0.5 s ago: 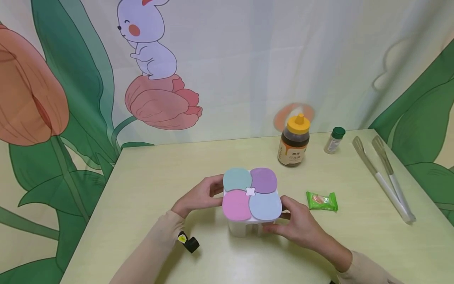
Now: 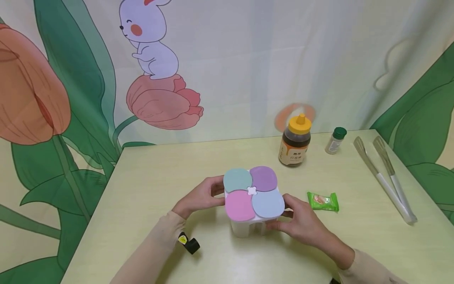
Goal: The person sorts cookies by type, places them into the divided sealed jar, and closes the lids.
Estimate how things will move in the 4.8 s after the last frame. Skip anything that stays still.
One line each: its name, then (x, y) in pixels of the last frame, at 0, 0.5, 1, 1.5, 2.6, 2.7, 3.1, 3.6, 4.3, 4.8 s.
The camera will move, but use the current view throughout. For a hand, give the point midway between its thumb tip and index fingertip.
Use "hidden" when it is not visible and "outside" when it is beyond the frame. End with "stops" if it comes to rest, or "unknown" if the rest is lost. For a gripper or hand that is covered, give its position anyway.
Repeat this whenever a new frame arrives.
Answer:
left hand: (235, 187) (233, 190) (233, 194) (232, 201) (234, 208) (234, 208) (235, 210) (236, 212) (237, 213) (234, 206)
right hand: (266, 210) (267, 207) (269, 202) (270, 199) (271, 192) (271, 191) (271, 188) (270, 184) (269, 182) (271, 186)

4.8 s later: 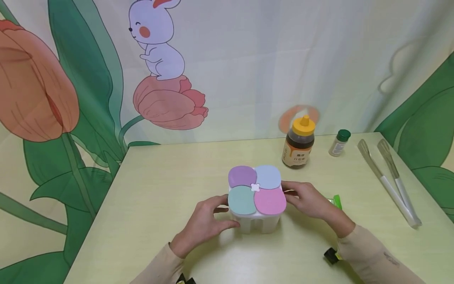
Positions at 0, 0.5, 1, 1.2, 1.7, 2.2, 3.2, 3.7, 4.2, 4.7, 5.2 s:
green cookie packet: (333, 202) (333, 202) (333, 202) (333, 202) (319, 203) (318, 204) (322, 211) (321, 210) (321, 208) (319, 206) (324, 205)
left hand: (238, 205) (233, 197) (253, 201) (259, 202) (272, 203) (268, 207) (268, 205) (268, 200) (267, 195) (265, 193) (263, 191)
right hand: (275, 186) (285, 188) (294, 189) (298, 191) (303, 195) (305, 197) (308, 198) (307, 194) (306, 192) (305, 189) (305, 186)

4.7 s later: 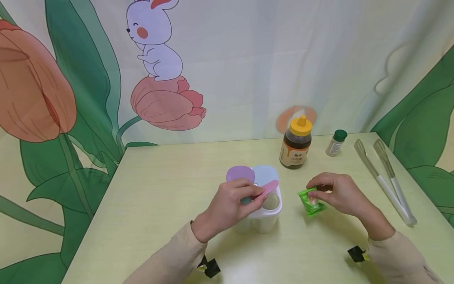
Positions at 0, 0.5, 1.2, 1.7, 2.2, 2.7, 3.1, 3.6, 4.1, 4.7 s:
green cookie packet: (311, 201) (309, 199) (305, 196) (302, 195) (293, 194) (283, 191) (271, 193) (269, 195) (268, 199) (267, 202)
left hand: (262, 192) (260, 190) (259, 188) (258, 187) (256, 185) stops
right hand: (302, 188) (302, 185) (300, 182) (299, 182) (293, 181) (284, 179) (276, 181) (274, 183) (270, 191) (269, 196)

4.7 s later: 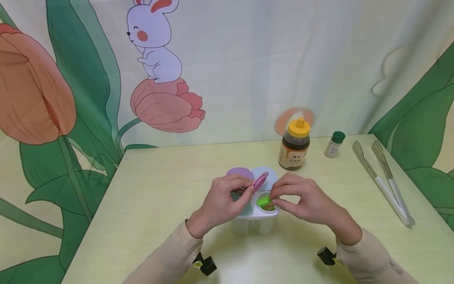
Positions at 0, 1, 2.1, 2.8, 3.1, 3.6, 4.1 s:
left hand: (253, 186) (254, 186) (260, 192) (264, 196) (264, 197) (265, 202) (264, 204)

